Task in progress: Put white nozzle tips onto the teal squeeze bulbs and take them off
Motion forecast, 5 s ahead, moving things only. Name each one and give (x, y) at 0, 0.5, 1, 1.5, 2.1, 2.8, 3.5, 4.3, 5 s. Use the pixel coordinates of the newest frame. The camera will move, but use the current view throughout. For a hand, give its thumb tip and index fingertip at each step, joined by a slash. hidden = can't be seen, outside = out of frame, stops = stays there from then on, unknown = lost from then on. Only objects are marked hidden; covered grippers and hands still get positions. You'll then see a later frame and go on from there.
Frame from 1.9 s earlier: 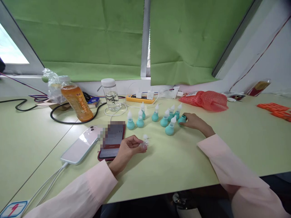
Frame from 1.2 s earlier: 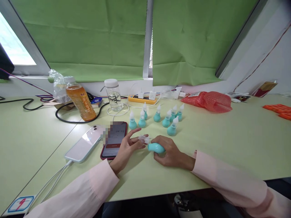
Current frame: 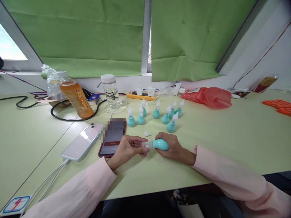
teal squeeze bulb: (161, 145) (159, 145) (154, 144) (136, 150) (138, 148) (138, 154) (151, 127) (151, 120) (151, 120)
clear plastic nozzle connector: (148, 145) (147, 144) (143, 138) (143, 137) (147, 144) (146, 148) (155, 120) hidden hidden
white nozzle tip: (146, 134) (146, 134) (146, 134) (150, 137) (154, 141) (152, 144) (157, 116) (152, 110) (152, 110)
left hand: (150, 150)/(150, 143) (149, 150)/(150, 142) (147, 142)/(148, 140) (147, 142)/(146, 135) (151, 149)/(150, 141) (147, 152)/(149, 142) (145, 146)/(144, 128) (134, 112)/(134, 101) (131, 113)/(134, 108)
right hand: (158, 146)/(156, 144) (155, 152)/(155, 145) (151, 150)/(149, 138) (152, 138)/(145, 137) (156, 141)/(150, 140) (153, 145)/(150, 147) (157, 113)/(155, 114) unknown

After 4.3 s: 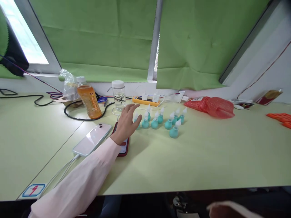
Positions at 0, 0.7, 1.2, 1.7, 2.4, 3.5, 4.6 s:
teal squeeze bulb: (138, 125) (137, 125) (159, 139) (157, 144) (161, 141) (158, 140) (161, 136)
white nozzle tip: (136, 115) (135, 115) (150, 134) (148, 135) (144, 136) hidden hidden
left hand: (141, 115)/(141, 105) (138, 116)/(140, 111) (152, 133)/(149, 133) (155, 143)/(149, 150) (150, 136)/(149, 137) (152, 139)/(153, 142) (149, 143)/(150, 145)

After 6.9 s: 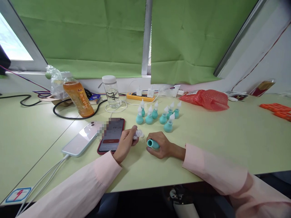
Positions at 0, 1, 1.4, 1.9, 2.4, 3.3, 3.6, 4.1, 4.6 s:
teal squeeze bulb: (153, 144) (148, 129) stops
teal squeeze bulb: (168, 127) (168, 127) (168, 127) (167, 125) (169, 123) (160, 138) (157, 146) (158, 143) (158, 139)
white nozzle tip: (172, 117) (172, 117) (172, 117) (172, 116) (172, 116) (153, 132) (145, 140) (145, 139) (142, 134)
clear plastic nozzle connector: (170, 121) (170, 121) hidden hidden hidden hidden hidden (151, 140) (153, 134)
left hand: (138, 126)/(135, 140) (140, 140)/(141, 136) (139, 139)/(140, 137) (139, 139)/(140, 133) (138, 137)/(140, 130) (148, 143)/(144, 143) (144, 136)/(141, 146) (144, 136)/(141, 145) (142, 138)/(137, 139)
right hand: (148, 148)/(149, 146) (148, 134)/(148, 124) (157, 126)/(160, 119) (162, 120)/(168, 110) (163, 121)/(171, 111) (151, 143)/(144, 140) (151, 144)/(147, 140) (152, 142)/(149, 138) (152, 138)/(150, 132)

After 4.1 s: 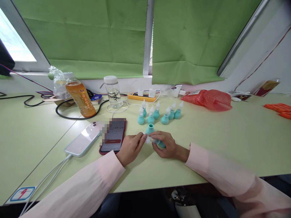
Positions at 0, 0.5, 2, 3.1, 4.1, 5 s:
teal squeeze bulb: (161, 144) (160, 140) (158, 147) (155, 147) (156, 145) (161, 149)
white nozzle tip: (147, 139) (143, 134) hidden hidden hidden hidden
clear plastic nozzle connector: (153, 140) (155, 135) (152, 137) (152, 134) (152, 135) (154, 137)
left hand: (146, 136)/(143, 145) (144, 138)/(139, 139) (151, 141)/(150, 138) (148, 139)/(149, 137) (151, 136)/(149, 138) (150, 141)/(152, 143)
right hand: (154, 143)/(151, 138) (154, 139)/(152, 133) (152, 140)/(148, 134) (152, 142)/(151, 133) (154, 140)/(150, 132) (152, 144)/(152, 141)

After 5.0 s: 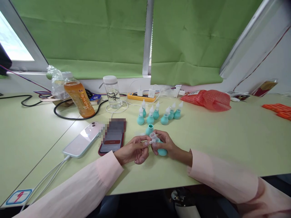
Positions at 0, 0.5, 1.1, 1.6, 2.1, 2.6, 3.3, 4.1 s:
teal squeeze bulb: (161, 150) (161, 148) (161, 148) (161, 148) (159, 149) stops
clear plastic nozzle connector: (154, 137) (155, 136) (154, 136) (154, 137) (152, 141) (148, 145) stops
left hand: (150, 142)/(152, 143) (140, 129)/(140, 129) (136, 130)/(136, 131) (137, 130)/(136, 130) (143, 133)/(143, 132) (152, 145)/(144, 148) (120, 112)/(125, 111) (153, 141)/(145, 136)
right hand: (152, 145)/(152, 141) (152, 143)/(154, 139) (152, 142)/(154, 140) (151, 143)/(154, 141) (150, 148)/(151, 144) (148, 152)/(146, 146) (146, 153)/(146, 147) (148, 152)/(148, 149)

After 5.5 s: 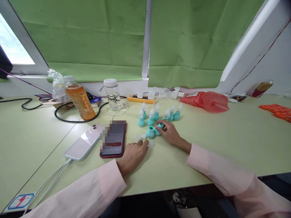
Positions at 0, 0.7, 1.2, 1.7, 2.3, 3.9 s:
teal squeeze bulb: (165, 120) (164, 121) (161, 156) (164, 151) (160, 147) (157, 150)
white nozzle tip: (168, 113) (167, 113) (147, 156) (136, 135) (137, 124) (137, 126)
left hand: (146, 147)/(146, 146) (148, 150)/(146, 150) (155, 159)/(148, 158) (143, 130)/(141, 142) (139, 125)/(138, 123) (150, 149)/(148, 153)
right hand: (157, 128)/(157, 124) (165, 117)/(168, 116) (155, 158)/(153, 153) (155, 154)/(154, 151) (151, 150)/(149, 144) (154, 151)/(154, 150)

